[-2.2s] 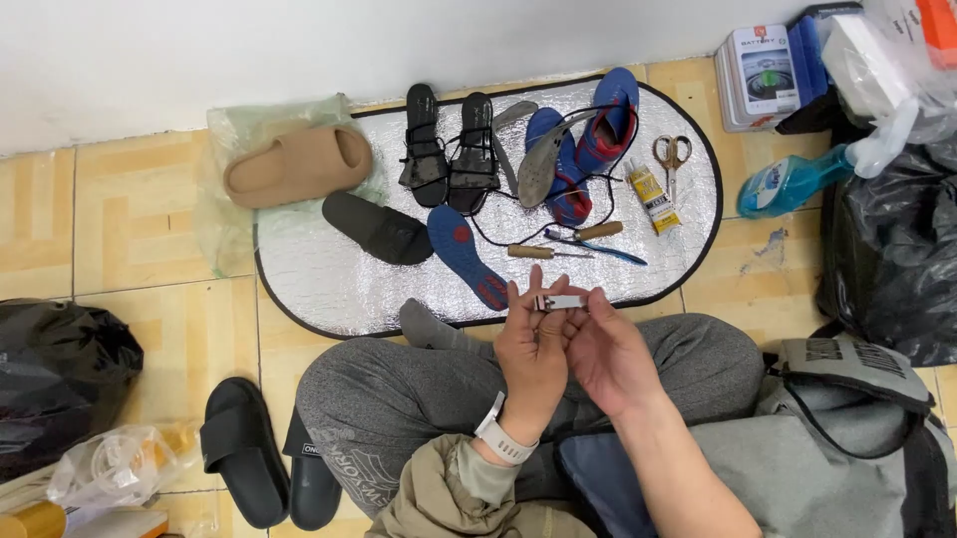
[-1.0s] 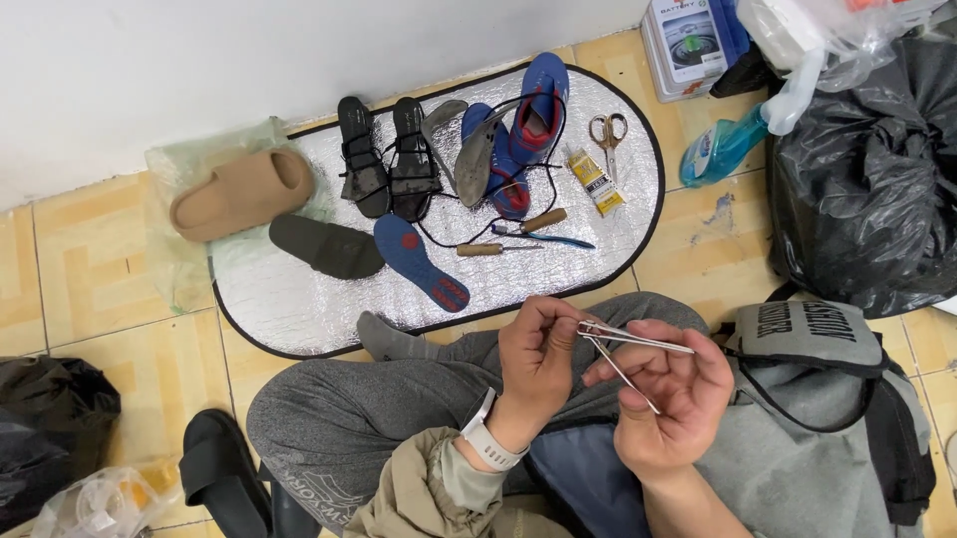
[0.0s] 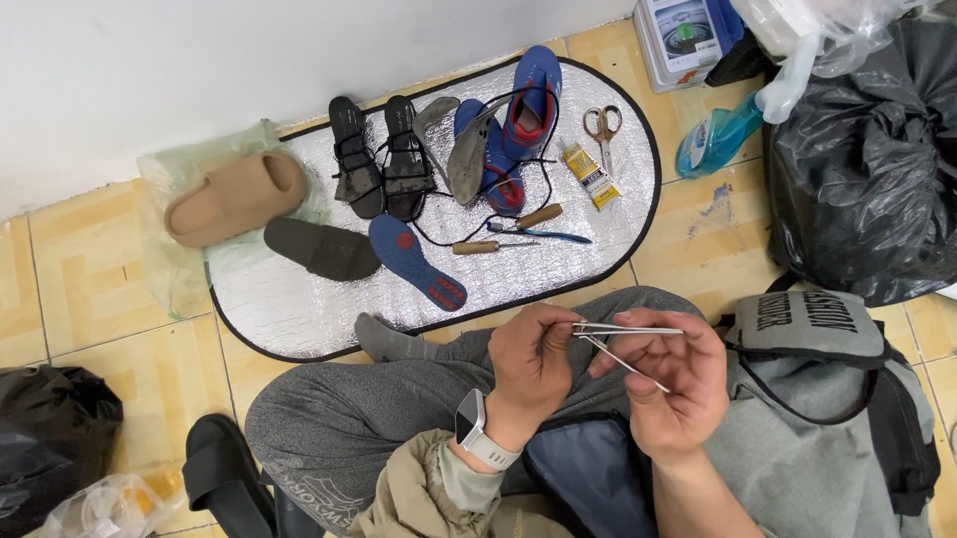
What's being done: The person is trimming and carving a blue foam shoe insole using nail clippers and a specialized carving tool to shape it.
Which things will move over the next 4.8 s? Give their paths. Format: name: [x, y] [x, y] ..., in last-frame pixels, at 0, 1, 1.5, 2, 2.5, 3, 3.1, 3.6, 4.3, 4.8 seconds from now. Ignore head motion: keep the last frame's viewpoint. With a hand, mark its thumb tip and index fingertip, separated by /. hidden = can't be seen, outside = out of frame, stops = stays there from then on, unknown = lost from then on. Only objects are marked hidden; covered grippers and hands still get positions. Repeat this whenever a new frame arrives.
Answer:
silver nail clippers: [619, 336] [627, 333] [626, 337] [643, 321] [634, 337] [632, 336] [631, 337] [633, 335] [648, 325] [621, 349]
left hand: [567, 322]/[573, 318] [578, 306]/[587, 306] [581, 306]/[590, 307] [579, 306]/[601, 310] [582, 308]/[592, 307] [580, 310]/[591, 306] [580, 309]/[590, 305] [580, 317]/[593, 307] [591, 306]/[611, 299] [571, 326]/[547, 316]
right hand: [636, 380]/[667, 316] [639, 378]/[679, 328] [631, 374]/[656, 328] [674, 340]/[677, 309] [632, 389]/[682, 330] [626, 386]/[676, 331] [628, 387]/[675, 333] [639, 381]/[673, 327] [680, 348]/[689, 320] [617, 406]/[664, 347]

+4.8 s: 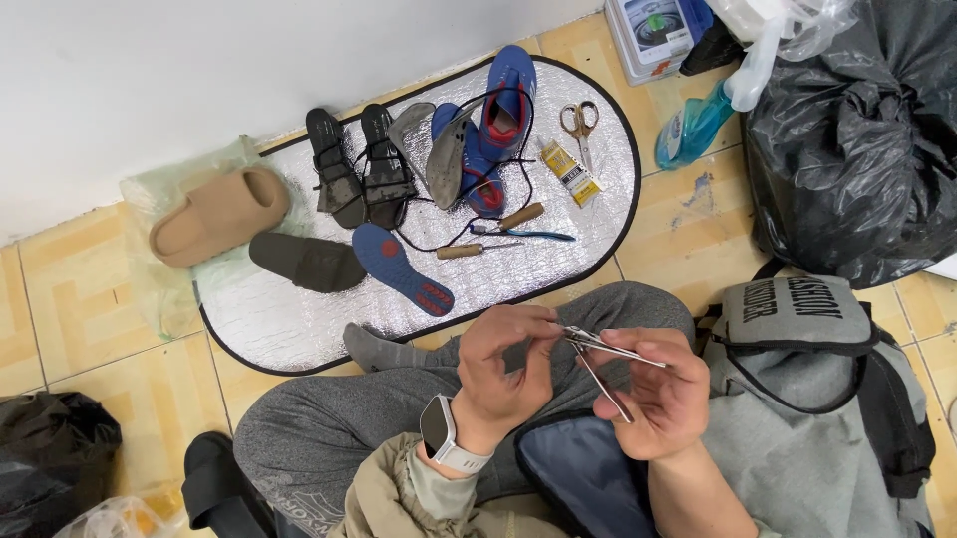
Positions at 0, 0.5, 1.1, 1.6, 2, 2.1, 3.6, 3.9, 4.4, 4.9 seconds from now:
silver nail clippers: [604, 351] [597, 353] [596, 351] [598, 334] [603, 319] [614, 312] [598, 354] stops
left hand: [552, 330]/[521, 323] [544, 328]/[515, 331] [545, 331]/[527, 332] [551, 322]/[549, 325] [556, 322]/[562, 320] [562, 320]/[553, 319] [544, 331]/[542, 340] stops
right hand: [602, 410]/[646, 348] [593, 406]/[637, 346] [589, 405]/[624, 343] [608, 368]/[613, 320] [626, 330]/[618, 302] [640, 339]/[638, 290] [594, 400]/[621, 342] [597, 403]/[624, 347] [585, 401]/[613, 351] [587, 403]/[609, 342]

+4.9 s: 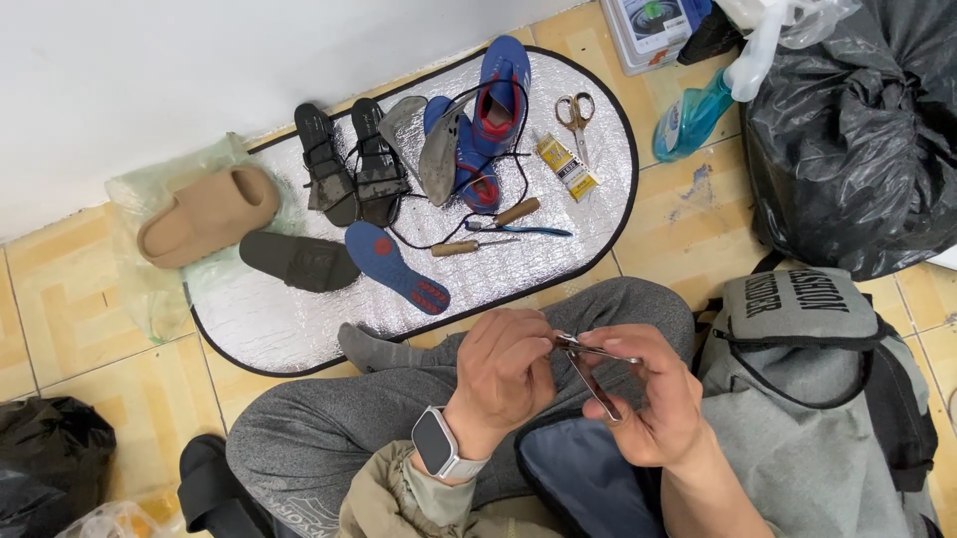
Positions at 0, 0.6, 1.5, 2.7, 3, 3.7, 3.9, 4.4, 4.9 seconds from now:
silver nail clippers: [591, 354] [596, 322] [595, 353] [607, 344] [597, 365] [605, 332] [623, 312] [600, 354] [600, 355]
left hand: [545, 337]/[545, 340] [551, 324]/[566, 335] [542, 333]/[511, 319] [558, 334]/[545, 321] [547, 344]/[539, 330] [560, 333]/[566, 327] [547, 327]/[524, 303] [547, 330]/[515, 312] [544, 334]/[519, 323]
right hand: [586, 406]/[609, 343] [607, 329]/[604, 304] [595, 409]/[632, 340] [621, 388]/[636, 327] [591, 409]/[622, 358] [626, 347]/[620, 315] [644, 355]/[658, 294] [584, 403]/[645, 348] [596, 403]/[641, 352]

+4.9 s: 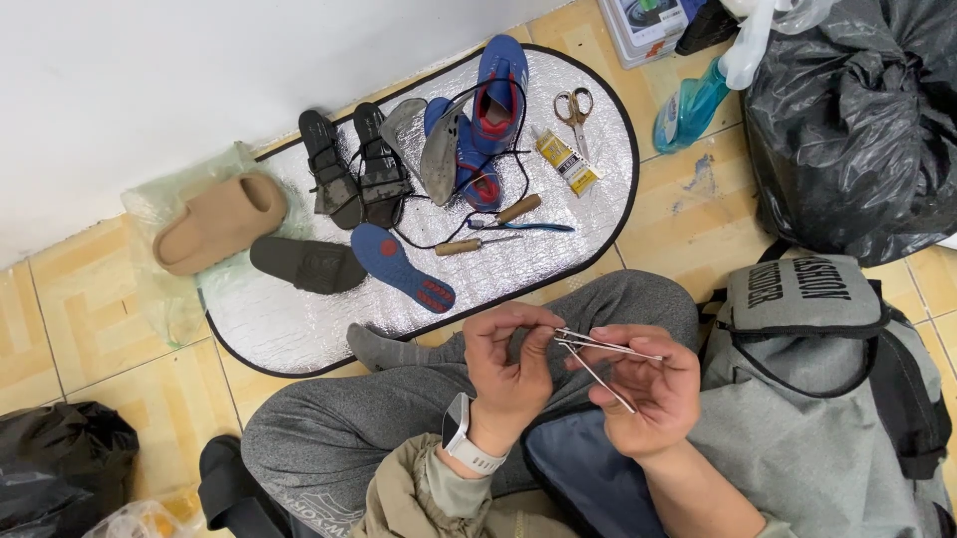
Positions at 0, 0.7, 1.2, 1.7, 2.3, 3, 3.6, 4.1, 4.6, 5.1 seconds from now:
silver nail clippers: [600, 348] [615, 342] [622, 340] [599, 353] [599, 349] [603, 345] [607, 343] [599, 350] [604, 340] [591, 334]
left hand: [544, 328]/[517, 317] [555, 325]/[547, 323] [544, 321]/[523, 304] [547, 327]/[525, 316] [546, 325]/[515, 320] [548, 330]/[516, 320] [545, 330]/[519, 319] [542, 331]/[515, 320] [546, 338]/[521, 325] [533, 313]/[511, 293]
right hand: [596, 396]/[641, 345] [633, 370]/[651, 329] [630, 388]/[667, 326] [589, 404]/[641, 347] [590, 402]/[639, 345] [610, 386]/[637, 334] [631, 360]/[640, 332] [601, 390]/[634, 340] [618, 363]/[634, 326] [590, 377]/[623, 325]

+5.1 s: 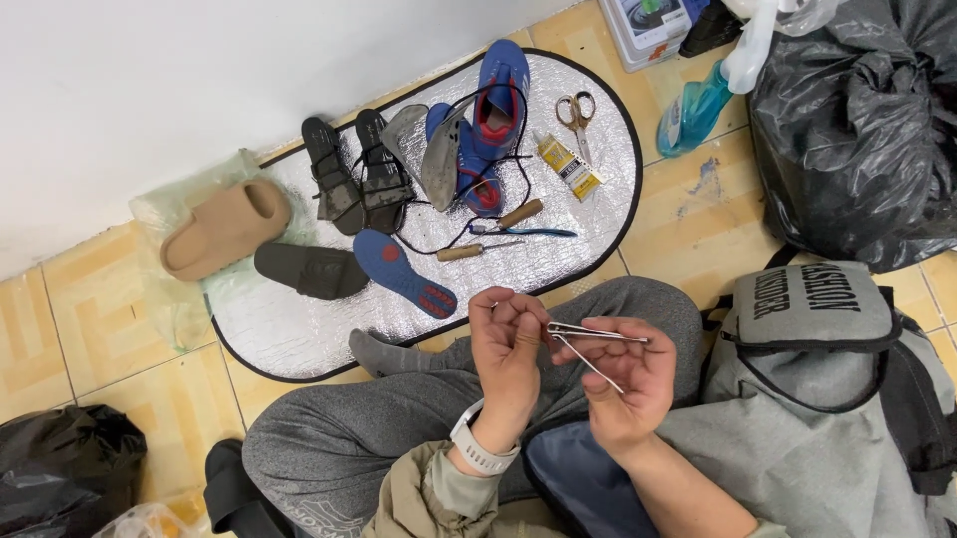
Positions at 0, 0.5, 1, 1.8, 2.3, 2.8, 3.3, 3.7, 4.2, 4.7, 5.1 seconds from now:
silver nail clippers: [592, 338] [587, 337] [587, 339] [593, 338] [596, 334] [600, 328] [601, 328] [628, 327] [699, 444] [677, 467] [666, 443]
left hand: [535, 316]/[513, 296] [538, 319]/[519, 307] [539, 318]/[518, 310] [542, 326]/[524, 323] [544, 325]/[524, 325] [548, 326]/[523, 324] [551, 328]/[523, 326] [552, 331]/[555, 341] [708, 514]/[693, 409] [660, 463]/[660, 459] [651, 424]/[672, 453]
right hand: [591, 381]/[626, 329] [584, 379]/[621, 330] [584, 379]/[617, 329] [595, 378]/[623, 325] [607, 367]/[624, 320] [618, 355]/[625, 308] [618, 348]/[624, 309] [656, 336]/[648, 271] [720, 419]/[671, 448] outside/[676, 494] [649, 522]/[648, 467]

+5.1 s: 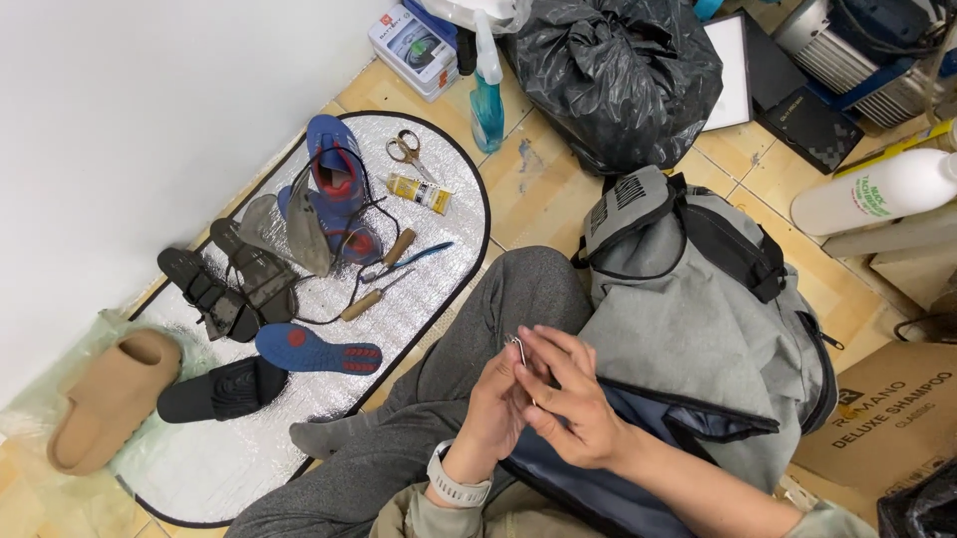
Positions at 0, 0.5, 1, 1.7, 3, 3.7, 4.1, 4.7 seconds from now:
silver nail clippers: [519, 353] [512, 348] [612, 309] hidden hidden hidden hidden hidden
blue insole with red pads: [316, 351] [316, 351] [316, 351] [275, 376] [244, 362] [221, 410] [216, 405] [214, 386]
blue-handled toothbrush: [408, 262] [408, 262] [408, 262] [386, 284] [358, 283] [320, 287] [324, 236] [326, 286]
left hand: [509, 349]/[534, 361] [533, 351]/[523, 342] [607, 395]/[617, 355] [263, 371]/[280, 354] [214, 381]/[176, 328] [172, 442]/[144, 370] [154, 446]/[152, 370] [174, 414]/[141, 374]
right hand: [528, 414]/[506, 373] [535, 400]/[547, 348] [651, 325]/[636, 306] [368, 312]/[391, 314] [282, 323]/[289, 311] [224, 330]/[221, 335] [236, 296]/[225, 291] [240, 341]/[226, 332]

